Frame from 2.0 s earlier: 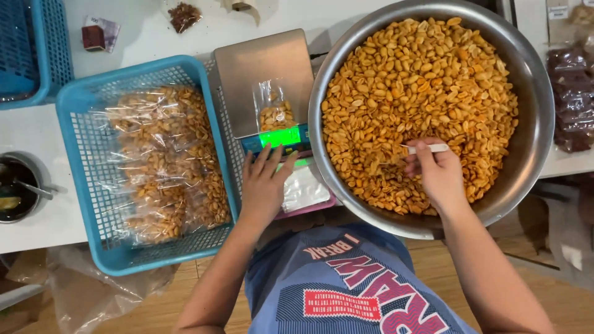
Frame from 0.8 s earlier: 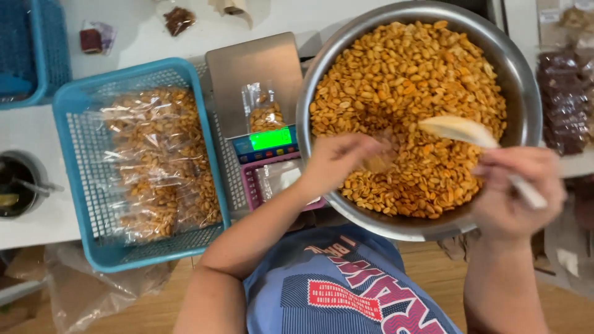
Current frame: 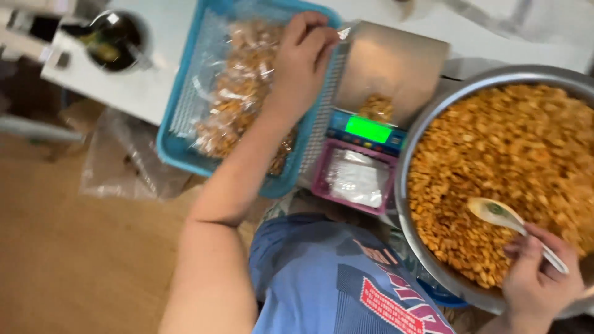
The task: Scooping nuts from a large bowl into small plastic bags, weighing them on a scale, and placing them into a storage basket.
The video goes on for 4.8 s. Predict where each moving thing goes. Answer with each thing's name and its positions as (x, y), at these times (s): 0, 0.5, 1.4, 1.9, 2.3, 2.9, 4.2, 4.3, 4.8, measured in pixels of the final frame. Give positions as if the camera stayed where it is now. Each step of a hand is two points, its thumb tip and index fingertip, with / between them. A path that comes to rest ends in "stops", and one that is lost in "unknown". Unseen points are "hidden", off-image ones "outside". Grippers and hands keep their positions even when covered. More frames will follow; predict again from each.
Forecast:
white plastic spoon: (516, 225) (497, 205) (475, 221) (491, 214) (528, 225) (513, 228) (499, 216) (533, 226) (581, 239)
small clear plastic bag: (334, 37) (225, 139) hidden hidden hidden hidden hidden hidden hidden
small clear plastic bag: (378, 102) (378, 102) (378, 102) (378, 102) (378, 102) (378, 102) (450, 165) (456, 186) (477, 207)
small clear plastic bag: hidden hidden hidden (371, 151) (432, 197) (478, 213) (371, 101) stops
left hand: (331, 40)/(334, 37) (245, 160)/(227, 159) (364, 167)/(366, 164) (362, 144)/(364, 148) (428, 188)/(426, 182) (484, 233)/(509, 211) (458, 182)/(464, 132) (452, 212)/(479, 168) (476, 218)/(481, 210)
right hand: (534, 233)/(532, 226) (512, 208)/(510, 202) (486, 211)/(472, 225) (515, 214)/(499, 211) (556, 229)/(535, 225) (510, 245)/(506, 229) (510, 218)/(502, 213) (547, 230)/(542, 225) (585, 260)/(580, 252)

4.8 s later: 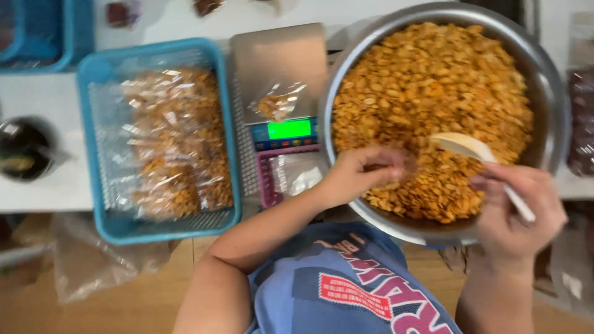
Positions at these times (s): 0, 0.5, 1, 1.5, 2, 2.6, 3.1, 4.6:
white plastic spoon: (486, 158) (437, 156) (429, 179) (404, 143) (436, 153) (448, 165) (463, 162) (415, 179)
small clear plastic bag: (401, 162) (166, 180) hidden hidden hidden hidden hidden hidden
small clear plastic bag: hidden hidden hidden hidden (348, 148) (404, 159) (282, 76) (281, 94)
left hand: (399, 175)/(403, 165) (186, 178)/(168, 167) (236, 161)/(233, 154) (305, 164)/(306, 165) (339, 163)/(338, 129) (414, 175)/(416, 157) (291, 75)/(277, 67) (308, 179)/(303, 164)
right hand: (497, 175)/(489, 170) (444, 163)/(445, 152) (430, 163)/(436, 185) (416, 132)/(408, 139) (455, 143)/(442, 145) (448, 183)/(442, 172) (478, 170)/(474, 162) (421, 166)/(421, 176)

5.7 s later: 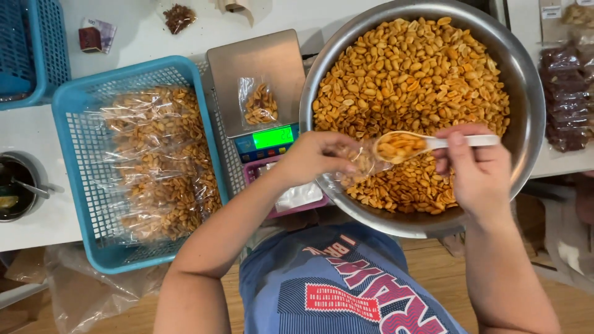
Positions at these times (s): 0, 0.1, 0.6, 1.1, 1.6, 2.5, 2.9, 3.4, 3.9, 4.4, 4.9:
white plastic spoon: (432, 144) (409, 149) (457, 144) (403, 164) (407, 191) (420, 188) (407, 197) (412, 199) (419, 192) (420, 190) (427, 182)
small clear plastic bag: (259, 102) (259, 102) (274, 94) (295, 83) (374, 174) (383, 181) (377, 182) (380, 186) (378, 185) (261, 98) (278, 99)
small clear plastic bag: (362, 161) (374, 165) (260, 95) (258, 99) (257, 103) (257, 103) (257, 103) (257, 103) (257, 103) (206, 101) (143, 98)
left hand: (354, 169)/(361, 146) (374, 177)/(380, 147) (268, 90)/(272, 98) (288, 91)/(252, 52) (381, 168)/(387, 141) (397, 187)/(403, 168) (387, 180)/(397, 163) (393, 167)/(398, 174) (386, 170)/(393, 162) (255, 84)/(268, 86) (131, 91)/(126, 94)
right hand: (452, 137)/(442, 137) (424, 150)/(412, 151) (471, 152)/(467, 146) (412, 164)/(408, 161) (404, 188)/(393, 171) (420, 182)/(415, 154) (408, 198)/(395, 179) (413, 197)/(400, 173) (423, 187)/(419, 151) (426, 188)/(425, 160) (433, 176)/(438, 151)

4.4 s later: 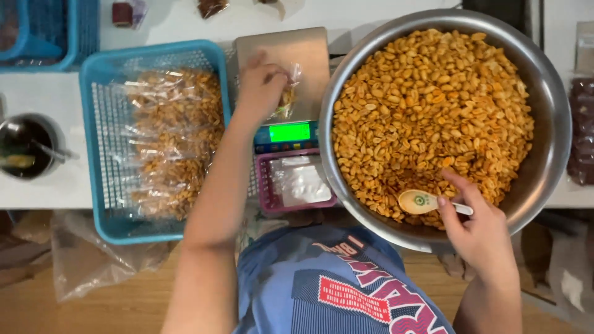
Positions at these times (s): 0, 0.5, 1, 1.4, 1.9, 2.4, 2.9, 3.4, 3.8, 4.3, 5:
white plastic spoon: (435, 203) (443, 196) (424, 170) (411, 173) (397, 145) (433, 162) (417, 176) (465, 170) (452, 173) (421, 178) (399, 162)
small clear plastic bag: (286, 91) (302, 94) (302, 94) (302, 94) (302, 94) (302, 94) (302, 94) (302, 94) (209, 87) (181, 171) hidden
small clear plastic bag: (233, 87) (173, 76) (165, 196) hidden hidden hidden hidden hidden hidden hidden hidden
small clear plastic bag: hidden hidden hidden hidden hidden (338, 159) (391, 171) (294, 79) (288, 92) stops
left hand: (282, 76)/(295, 80) (163, 68)/(158, 70) (207, 205)/(185, 194) (289, 176)/(285, 177) (300, 172)/(304, 164) (329, 160)/(327, 157) (397, 193)/(405, 172) (295, 75)/(297, 85) (194, 97)/(209, 94) (208, 174)/(187, 163) (308, 170)/(307, 172)
right hand: (442, 202)/(444, 174) (450, 191)/(458, 167) (428, 167)/(432, 164) (419, 161)/(413, 174) (407, 132)/(397, 141) (453, 158)/(442, 159) (427, 187)/(414, 180) (476, 182)/(475, 175) (466, 179)/(464, 173) (426, 178)/(428, 171) (406, 147)/(399, 162)

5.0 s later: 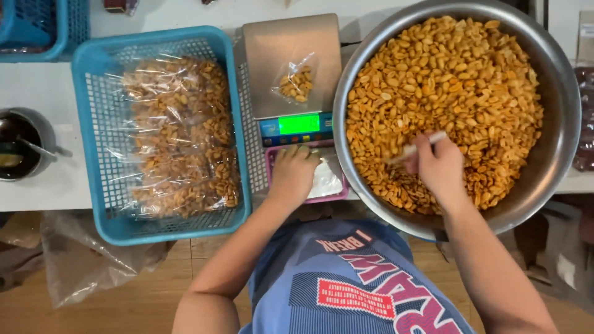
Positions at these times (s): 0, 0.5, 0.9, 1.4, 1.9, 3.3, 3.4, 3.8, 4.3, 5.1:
white plastic spoon: (412, 150) (442, 157) (468, 162) (530, 158) (461, 169) (407, 130) (416, 131) (459, 157) (450, 167) (440, 168)
small clear plastic bag: (296, 82) (296, 82) (296, 82) (296, 82) (215, 48) (127, 80) stops
small clear plastic bag: hidden (356, 159) (396, 169) (370, 113) (299, 81) (299, 81) (299, 81) (299, 81) (299, 81) (272, 17)
small clear plastic bag: hidden hidden hidden hidden hidden hidden (314, 147) (378, 160) (421, 166) (294, 91)
left hand: (318, 161)/(317, 163) (353, 168)/(349, 144) (410, 166)/(415, 153) (379, 102)/(381, 111) (204, 62)/(208, 34) (311, 156)/(314, 156) (305, 148)/(306, 147) (371, 165)/(374, 143) (434, 184)/(442, 148) (274, 30)/(276, 24)
right hand: (419, 136)/(411, 150) (464, 149)/(451, 150) (484, 159)/(474, 158) (548, 174)/(542, 166) (474, 175)/(471, 170) (423, 121)/(413, 124) (429, 124)/(420, 126) (483, 153)/(471, 153) (453, 184)/(449, 173) (451, 176)/(446, 170)

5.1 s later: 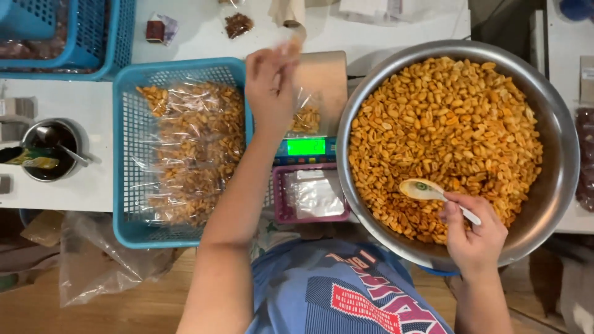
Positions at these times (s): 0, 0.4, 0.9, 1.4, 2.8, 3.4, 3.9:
white plastic spoon: (441, 195) (428, 206) (436, 222) (454, 212) (438, 218) (436, 222) (440, 223)
small clear plastic bag: (290, 51) (392, 156) (408, 203) (390, 183) (306, 129) stops
small clear plastic bag: (304, 115) (304, 115) (304, 115) (304, 115) (410, 207) stops
left hand: (290, 62)/(292, 57) (405, 166)/(395, 132) (422, 188)/(432, 182) (396, 172)/(403, 180) (412, 204)/(430, 186) (411, 205)/(417, 175) (416, 204)/(426, 185)
right hand: (452, 203)/(446, 198) (432, 202)/(435, 195) (434, 216)/(426, 198) (454, 214)/(455, 191) (433, 213)/(426, 204) (432, 218)/(426, 201) (435, 218)/(428, 201)

